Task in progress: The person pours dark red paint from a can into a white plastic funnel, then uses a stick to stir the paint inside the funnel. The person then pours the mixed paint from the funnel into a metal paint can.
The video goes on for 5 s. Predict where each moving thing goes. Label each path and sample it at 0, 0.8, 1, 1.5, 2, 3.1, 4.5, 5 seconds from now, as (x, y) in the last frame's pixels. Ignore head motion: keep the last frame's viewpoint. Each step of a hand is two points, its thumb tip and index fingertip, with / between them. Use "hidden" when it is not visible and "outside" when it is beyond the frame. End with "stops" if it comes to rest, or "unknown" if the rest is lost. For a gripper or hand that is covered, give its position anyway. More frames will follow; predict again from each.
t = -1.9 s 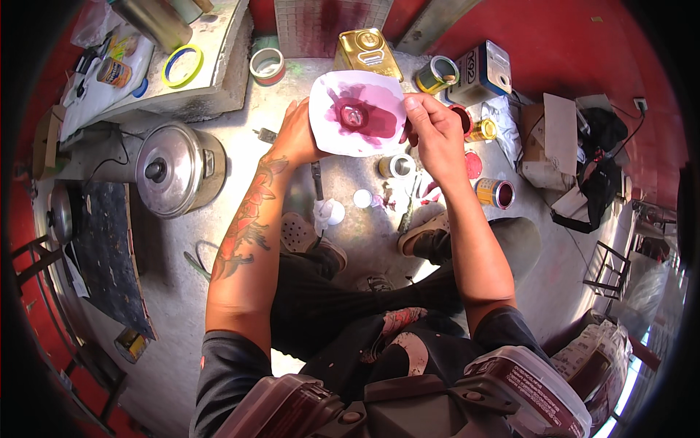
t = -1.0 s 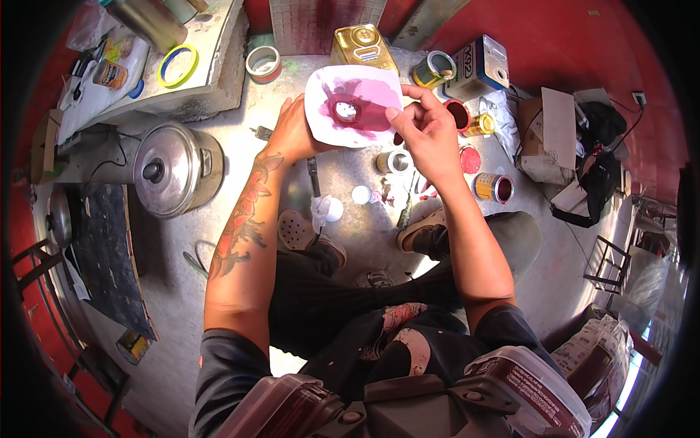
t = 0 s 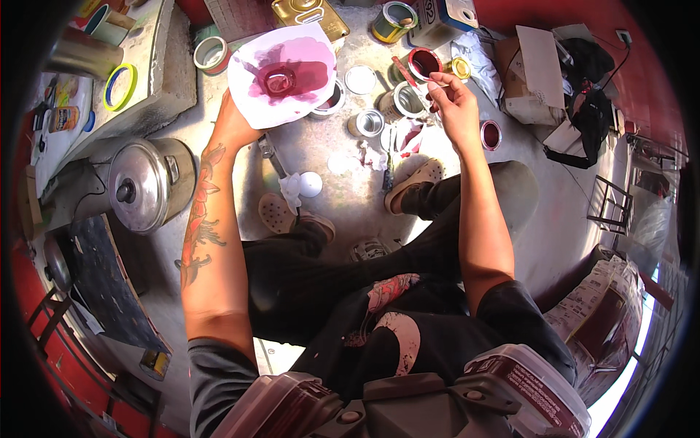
white paper paint strainer funnel: (282, 77) (299, 63) (314, 59) (340, 70) (358, 79) (354, 76) stops
spray gun with metal paint cup: (270, 148) (281, 133) (289, 126) (301, 134) (303, 146) stops
long paint-stained stirring knife: (415, 87) (416, 97) (436, 101) (504, 85) (415, 81) (403, 74) (407, 79) (409, 78)
left hand: (282, 113)/(272, 85) (306, 99)/(294, 72) (319, 99)/(307, 66) (330, 107)/(322, 71) (341, 113)/(333, 70) stops
right hand: (428, 86)/(429, 78) (438, 123)/(438, 125) (469, 112)/(463, 115) (602, 115)/(588, 105) (457, 76)/(466, 67) (452, 59)/(455, 45) (470, 56)/(469, 49) (474, 57)/(474, 51)

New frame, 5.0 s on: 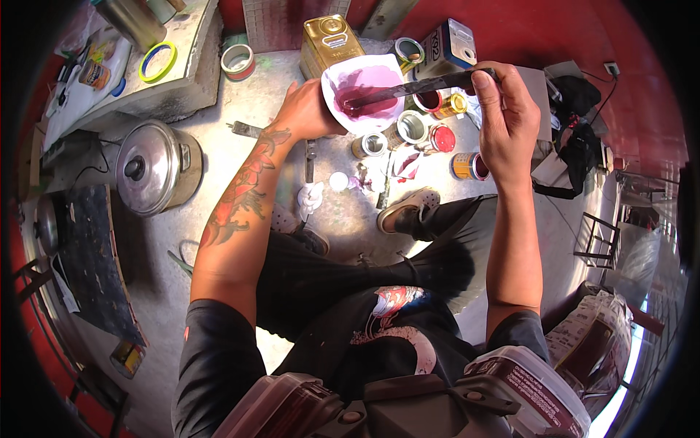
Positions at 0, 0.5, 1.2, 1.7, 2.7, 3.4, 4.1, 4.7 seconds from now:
right hand: (471, 73)/(471, 70) (469, 72)/(468, 70) (470, 77)/(468, 76) (474, 82)/(467, 80) (478, 88)/(471, 85) (476, 91)/(472, 90) (476, 91)/(470, 86) (481, 94)/(474, 87)

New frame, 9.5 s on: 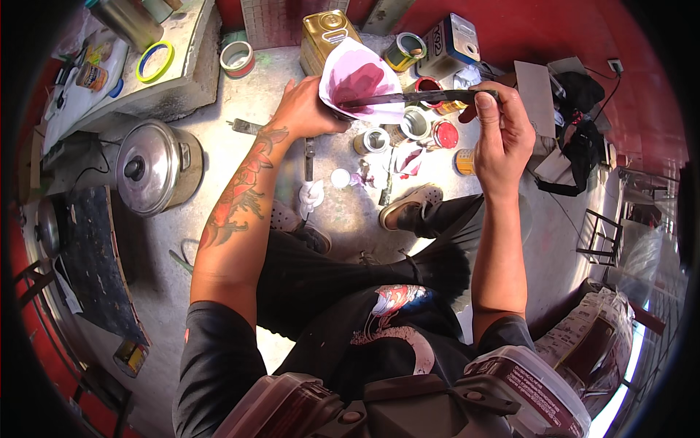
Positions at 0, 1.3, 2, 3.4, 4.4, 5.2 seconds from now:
white paper paint strainer funnel: (361, 82) (360, 83) (359, 84) (365, 74) (347, 86) (346, 83)
spray gun with metal paint cup: (311, 150) (310, 150) (310, 150) (333, 98) (304, 149) (305, 148)
long paint-stained stirring knife: (418, 97) (417, 92) (415, 94) (406, 77) (414, 82) (414, 89)
left hand: (345, 126)/(342, 90) (346, 128)/(343, 86) (344, 127)/(341, 90) (341, 119)/(336, 74) (335, 126)/(331, 87) (336, 127)/(333, 90)
right hand: (475, 92)/(471, 88) (472, 91)/(469, 86) (466, 96)/(463, 90) (476, 81)/(467, 77) (461, 88)/(460, 83) (459, 89)/(459, 84)

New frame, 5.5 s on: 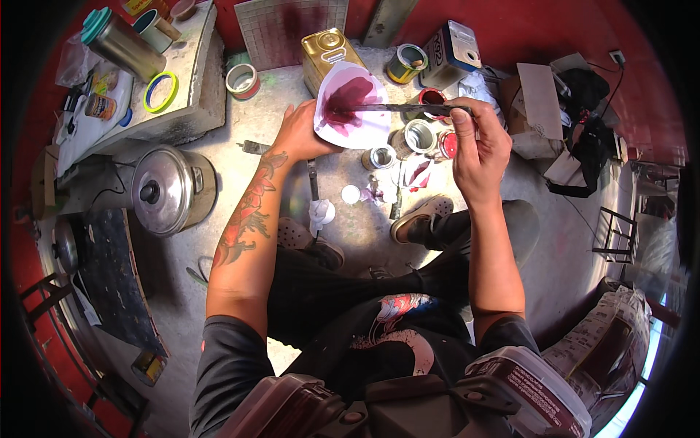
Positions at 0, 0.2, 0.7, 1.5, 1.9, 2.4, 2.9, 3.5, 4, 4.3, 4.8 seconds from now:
white paper paint strainer funnel: (351, 105) (351, 106) (348, 102) (341, 101) (341, 96) (352, 72) (358, 66) (334, 97) (385, 80) (424, 100) (419, 114)
spray gun with metal paint cup: (313, 170) (313, 170) (309, 169) (306, 173) (306, 167) (330, 128) (332, 131) (304, 176) (318, 120) (298, 108) (301, 107)
long paint-stained stirring knife: (407, 108) (407, 107) (422, 108) (420, 138) (408, 121) stops
left hand: (341, 148)/(336, 110) (341, 150)/(336, 111) (336, 147)/(333, 112) (331, 146)/(323, 114) (334, 143)/(325, 112) (335, 149)/(323, 104) (334, 154)/(326, 105) (331, 154)/(326, 112) (327, 144)/(320, 102) (310, 132)/(301, 89) (313, 132)/(303, 91)
right hand: (449, 110)/(451, 105) (453, 108)/(453, 104) (483, 136)/(474, 134) (443, 167)/(437, 168) (375, 135)/(370, 107) (392, 118)/(385, 108) (406, 125)/(397, 113) (382, 136)/(375, 126) (407, 121)/(402, 114) (433, 130)/(428, 126) (422, 142)/(419, 139)

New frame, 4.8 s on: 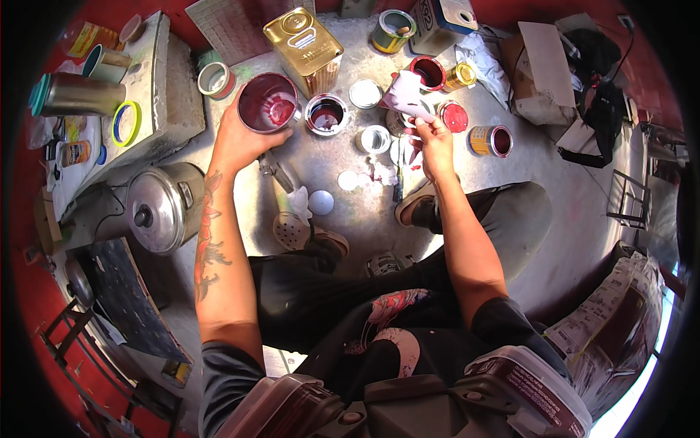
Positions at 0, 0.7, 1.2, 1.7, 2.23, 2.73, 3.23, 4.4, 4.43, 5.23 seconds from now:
white paper paint strainer funnel: (405, 96) (312, 112) (312, 112) (312, 112) (312, 112) (312, 112) (312, 112) (312, 112) (312, 112) hidden
spray gun with metal paint cup: (269, 107) (255, 106) (267, 69) (280, 17) (278, 12) (279, 13) (278, 18) (277, 23) (276, 22) (312, 85)
left hand: (287, 133)/(269, 87) (274, 127)/(251, 86) (279, 92)/(240, 59) (278, 109)/(288, 111) (274, 107)/(284, 103) (275, 107)/(286, 104) (271, 107)/(279, 101) (243, 126)/(222, 124) (241, 127)/(220, 124) (275, 118)/(285, 100)
right hand: (418, 119)/(414, 116) (352, 135)/(359, 108) (259, 133)/(260, 106) (250, 60)/(263, 34) (247, 56)/(259, 30) (249, 57)/(261, 28) (253, 73)/(263, 41) (249, 68)/(259, 39) (249, 68)/(259, 39) (273, 149)/(284, 104)

